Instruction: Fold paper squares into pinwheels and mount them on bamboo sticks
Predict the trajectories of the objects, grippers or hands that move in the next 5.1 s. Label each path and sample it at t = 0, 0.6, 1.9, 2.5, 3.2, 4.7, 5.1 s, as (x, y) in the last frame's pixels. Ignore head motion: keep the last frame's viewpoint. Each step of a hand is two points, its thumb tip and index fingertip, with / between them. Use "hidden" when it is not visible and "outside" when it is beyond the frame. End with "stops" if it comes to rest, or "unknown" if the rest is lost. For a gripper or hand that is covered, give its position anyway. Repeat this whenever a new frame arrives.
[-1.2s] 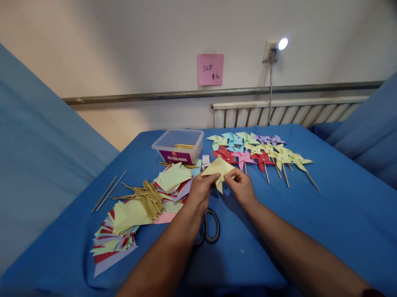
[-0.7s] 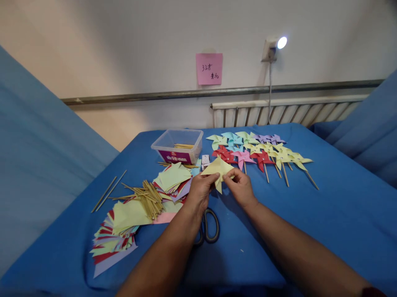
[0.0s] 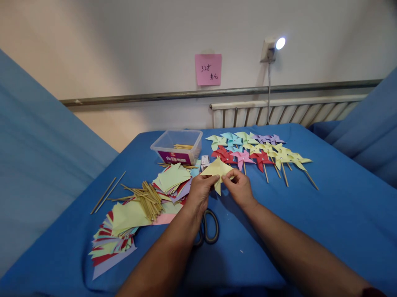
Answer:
yellow paper pinwheel: (218, 172) (222, 182) (213, 168) (220, 171) (221, 172) (225, 177) (213, 172)
left hand: (222, 177)/(219, 177) (222, 187)/(220, 178) (211, 170)/(210, 165) (220, 174)/(218, 171) (222, 175)/(218, 173) (225, 177)/(222, 173) (213, 171)/(210, 165)
right hand: (223, 176)/(226, 181) (222, 181)/(222, 174) (221, 181)/(222, 172) (223, 176)/(225, 178) (222, 176)/(225, 179) (226, 173)/(231, 171) (224, 179)/(226, 164)

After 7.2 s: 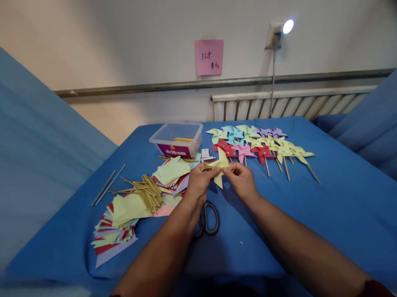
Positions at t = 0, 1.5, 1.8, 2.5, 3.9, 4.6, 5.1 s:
yellow paper pinwheel: (221, 167) (221, 168) (222, 170) (222, 169) (197, 156) (201, 156) (204, 157)
left hand: (223, 169)/(217, 164) (222, 170)/(218, 165) (223, 173)/(218, 167) (223, 170)/(218, 168) (199, 159)/(195, 157) (201, 159)/(197, 157) (204, 160)/(199, 158)
right hand: (223, 168)/(227, 174) (225, 167)/(229, 164) (224, 169)/(227, 164) (223, 169)/(228, 162) (208, 171)/(206, 168) (219, 189)/(219, 190) (222, 192)/(219, 192)

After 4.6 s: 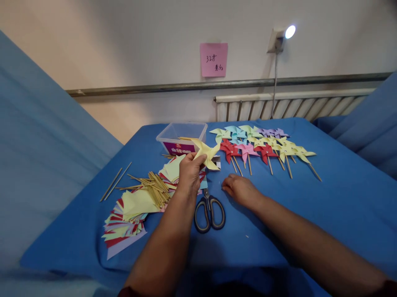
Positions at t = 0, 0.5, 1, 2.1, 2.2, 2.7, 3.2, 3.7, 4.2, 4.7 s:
yellow paper pinwheel: (208, 153) (211, 154) (211, 154) (212, 154) (213, 154) (213, 156) (222, 160) (229, 164) stops
left hand: (208, 155)/(204, 154) (211, 156)/(206, 155) (212, 156)/(206, 156) (213, 156)/(207, 155) (213, 156)/(207, 156) (214, 157)/(208, 157) (222, 162)/(217, 161) (233, 167)/(226, 166) stops

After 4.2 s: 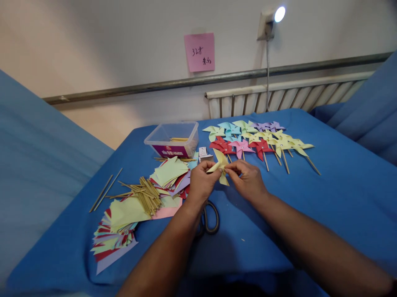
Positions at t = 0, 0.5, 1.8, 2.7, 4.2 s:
left hand: (224, 169)/(219, 169) (224, 169)/(219, 170) (223, 174)/(222, 172) (223, 174)/(225, 171) (229, 172)/(229, 166)

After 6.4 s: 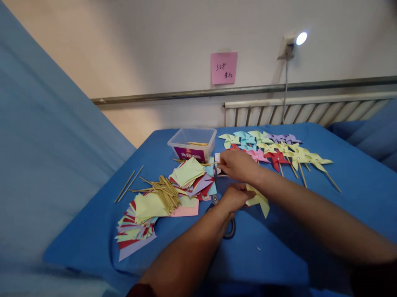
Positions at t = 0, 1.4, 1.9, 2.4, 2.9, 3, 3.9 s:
yellow paper pinwheel: (256, 196) (230, 164) (232, 164) stops
bamboo stick: hidden (245, 179) (242, 187) stops
left hand: (257, 194)/(253, 192) (232, 166)/(230, 167) (235, 166)/(232, 165) (236, 167)/(231, 165) stops
right hand: (221, 167)/(224, 167) (241, 171)/(241, 172) (237, 176)/(237, 180) (235, 178)/(239, 183) (234, 178)/(240, 182) (235, 178)/(240, 182) (236, 176)/(235, 183)

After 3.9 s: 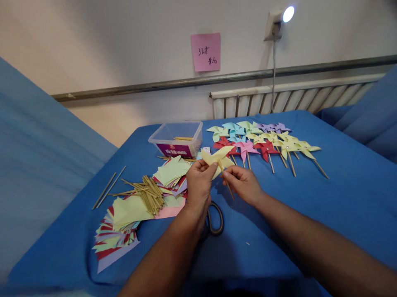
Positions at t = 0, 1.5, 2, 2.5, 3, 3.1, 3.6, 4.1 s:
right hand: (222, 173)/(222, 180) (223, 176)/(218, 163) stops

